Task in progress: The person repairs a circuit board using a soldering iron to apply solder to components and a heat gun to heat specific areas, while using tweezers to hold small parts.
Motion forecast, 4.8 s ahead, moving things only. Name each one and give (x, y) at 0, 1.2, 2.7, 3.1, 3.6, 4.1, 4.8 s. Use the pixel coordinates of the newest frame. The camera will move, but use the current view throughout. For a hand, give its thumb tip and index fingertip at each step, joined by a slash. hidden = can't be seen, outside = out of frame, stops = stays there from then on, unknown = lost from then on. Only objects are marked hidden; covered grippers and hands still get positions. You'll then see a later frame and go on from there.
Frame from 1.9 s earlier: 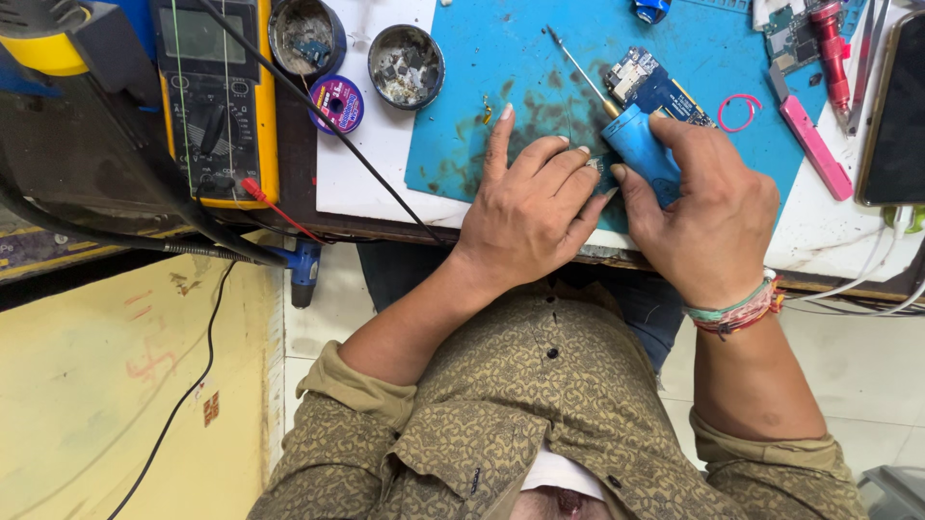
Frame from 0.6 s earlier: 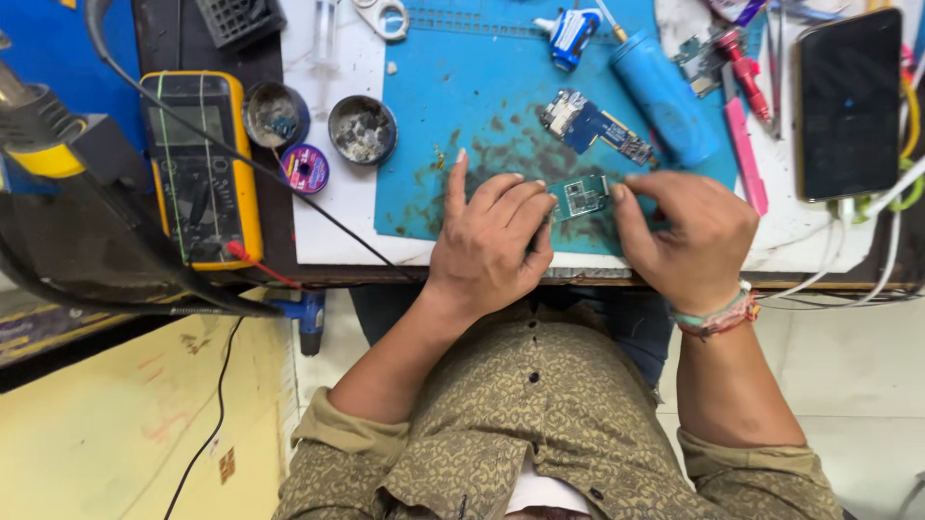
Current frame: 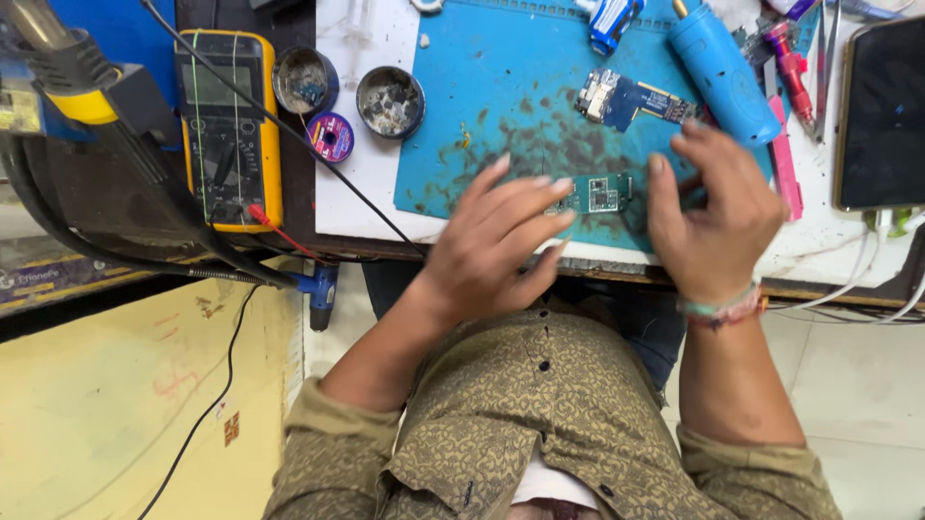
green circuit board: (590, 195) (590, 195) (584, 195) (580, 193) (579, 188) (572, 175) (570, 201)
black corded soldering iron: hidden outside (718, 334) (807, 257) (649, 288) (650, 288) (701, 281)
left hand: (546, 236)/(549, 215) outside (544, 211)/(556, 173) (548, 222)/(552, 173) (547, 221)/(550, 183) (556, 218)/(541, 183) (546, 217)/(559, 168)
right hand: (665, 156)/(682, 148) outside (710, 320)/(715, 310) (850, 276)/(818, 258) (617, 249)/(632, 241) (622, 249)/(638, 241) (696, 270)/(693, 229)

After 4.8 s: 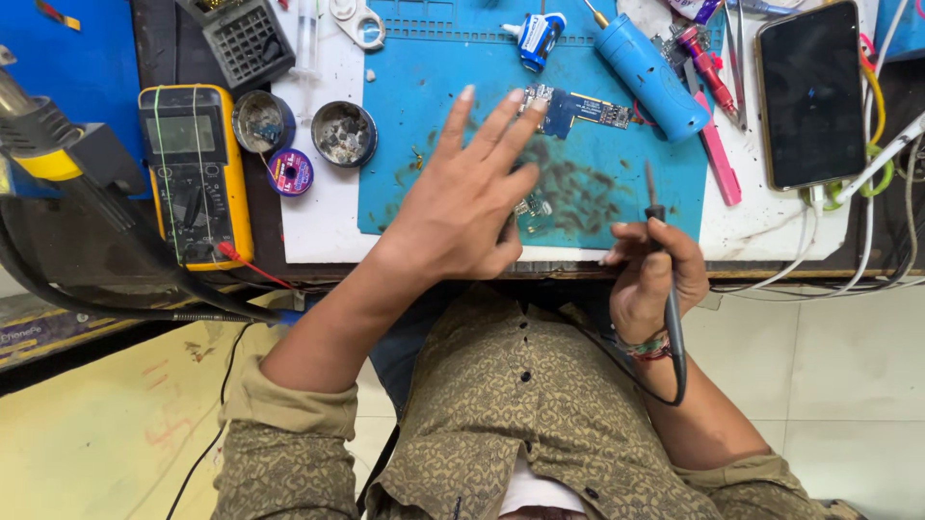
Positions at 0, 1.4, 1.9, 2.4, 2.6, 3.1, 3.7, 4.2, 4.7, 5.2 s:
green circuit board: (532, 208) (517, 188) stops
black corded soldering iron: (666, 274) (604, 268) stops
right hand: (660, 264)/(654, 225) (562, 233)/(573, 225) (565, 229)/(573, 223) (565, 227)/(575, 222) (563, 229)/(571, 222) stops

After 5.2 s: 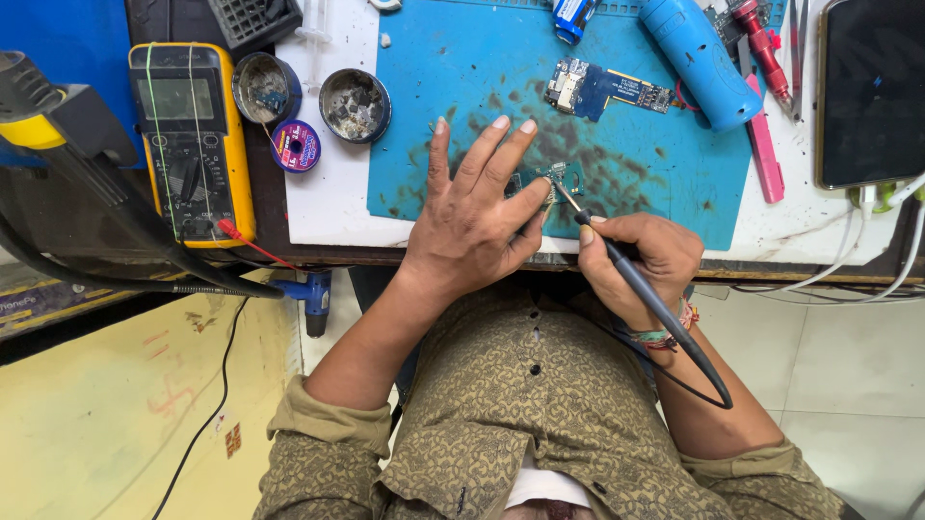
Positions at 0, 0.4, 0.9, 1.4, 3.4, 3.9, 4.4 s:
green circuit board: (549, 185) (549, 186) (550, 186) (548, 186) (469, 223) stops
black corded soldering iron: (627, 267) (628, 268) (628, 268) (632, 271) (558, 239) (369, 98) outside
left hand: (544, 215)/(539, 186) (545, 215)/(540, 186) (544, 215)/(540, 185) (543, 213)/(541, 184) (489, 322)/(480, 315) (465, 327)/(447, 333) (475, 331)/(461, 331)
right hand: (586, 229)/(599, 222) (586, 228)/(598, 221) (587, 228)/(599, 221) (590, 228)/(602, 222) (482, 199)/(497, 174) unknown

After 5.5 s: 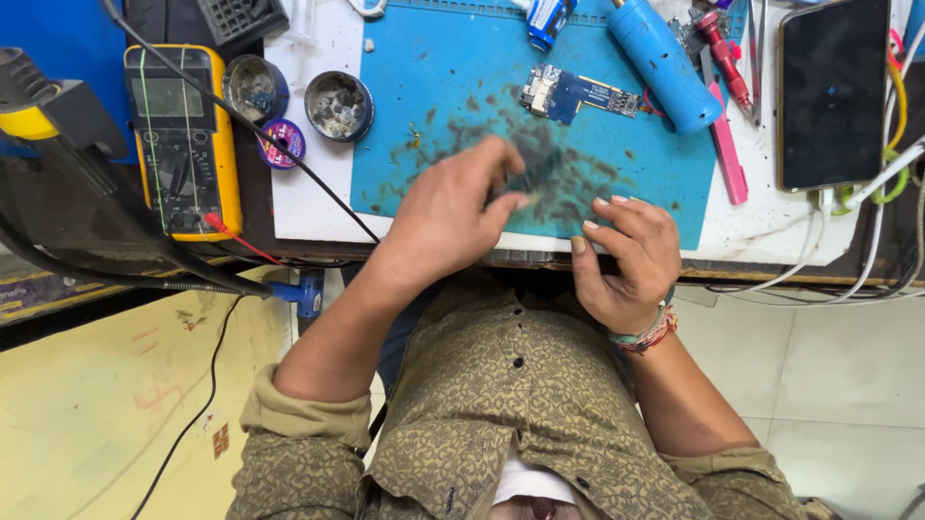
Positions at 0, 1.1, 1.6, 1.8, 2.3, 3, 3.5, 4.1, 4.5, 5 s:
green circuit board: (528, 173) (573, 203) (556, 196) (553, 199) (551, 200) (556, 191) (554, 186) (552, 183) (549, 184) (513, 192)
metal tweezers: (757, 61) (757, 61) (757, 61) (757, 61) (769, 40) (827, 84) (735, 188) (591, 234) (585, 238) (562, 199)
left hand: (522, 197)/(507, 162) (544, 225)/(567, 149) (545, 215)/(531, 147) (545, 215)/(535, 154) (548, 438)/(597, 382) (543, 220)/(527, 163) (537, 220)/(521, 179) (529, 218)/(519, 193) (527, 218)/(518, 193) (516, 218)/(508, 192)
right hand: (578, 233)/(592, 225) (759, 104)/(777, 102) (759, 108)/(767, 113) (769, 96)/(776, 98) (760, 77)/(780, 69) (822, 99)/(833, 90) (717, 159)/(726, 159) (569, 215)/(576, 207) (562, 218)/(569, 214) (548, 206)/(537, 178)

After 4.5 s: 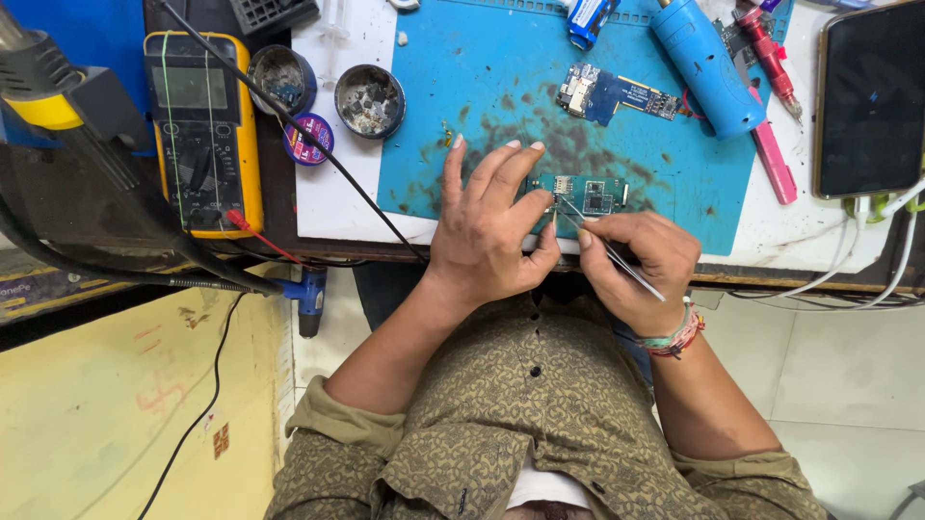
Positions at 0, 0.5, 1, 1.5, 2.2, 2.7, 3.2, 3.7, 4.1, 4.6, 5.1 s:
green circuit board: (580, 195) (544, 205) (542, 228) (541, 216) (604, 150) (610, 125) (577, 118) (598, 96) (609, 83) (592, 109) (607, 53)
metal tweezers: (613, 251) (591, 211) (568, 216) (567, 211) (602, 203) (616, 191) (628, 159) (639, 127) (649, 102) (657, 103) (635, 78)
left hand: (551, 228)/(542, 202) (540, 229)/(534, 202) (140, 50)/outside (24, 143)/outside (103, 173)/(39, 93) outside (528, 150)/(480, 69) (526, 163)/(487, 99) (537, 171)/(499, 102) (539, 167)/(499, 92) (537, 163)/(496, 90)
right hand: (588, 230)/(596, 225) (574, 216)/(566, 188) (560, 234)/(543, 211) (557, 228)/(548, 209) (584, 192)/(591, 165) (579, 197)/(598, 160) (560, 174)/(571, 130) (573, 164)/(583, 108) (631, 125)/(636, 64) (626, 132)/(630, 94) (623, 108)/(616, 78)

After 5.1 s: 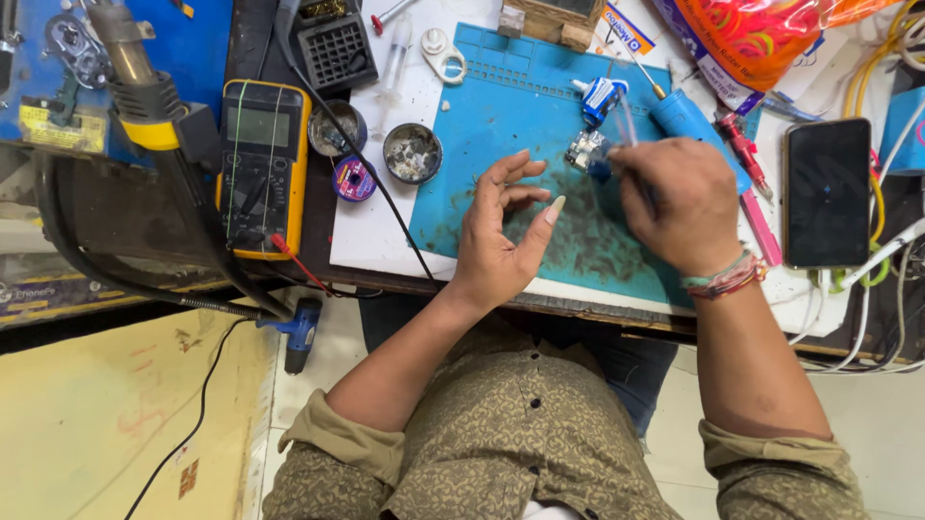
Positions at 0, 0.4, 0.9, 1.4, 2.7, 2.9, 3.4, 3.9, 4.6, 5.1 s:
green circuit board: (616, 130) (621, 102) (613, 81) stops
dark blue L-shaped circuit board: (590, 152) (590, 152) (590, 156) (582, 186) (562, 173) (562, 173) (562, 173) (562, 173) (562, 173) (552, 170)
metal tweezers: (633, 152) (628, 121) (623, 121) (575, 145) (606, 212) (611, 223) (627, 256) (498, 272) (554, 252) (589, 168)
black heat gun with yellow collar: (150, 133) (150, 133) (150, 133) (150, 133) (150, 133) (142, 142) (137, 99) (541, 246) (493, 204) (505, 136)
left hand: (554, 214)/(522, 155) (553, 214)/(521, 156) (552, 217)/(520, 160) (548, 218)/(518, 164) (168, 242)/(135, 230) (176, 220)/(171, 217) (159, 180)/(145, 191) (465, 321)/(454, 268) (407, 295)/(396, 250) (438, 91)/(432, 99)
right hand: (624, 174)/(618, 151) (597, 168)/(610, 134) (578, 179)/(602, 145) (578, 203)/(574, 177) (571, 251)/(595, 208) (598, 252)/(604, 239) (612, 262)/(612, 242) (507, 307)/(494, 291) (545, 278)/(567, 260) (553, 211)/(572, 179)

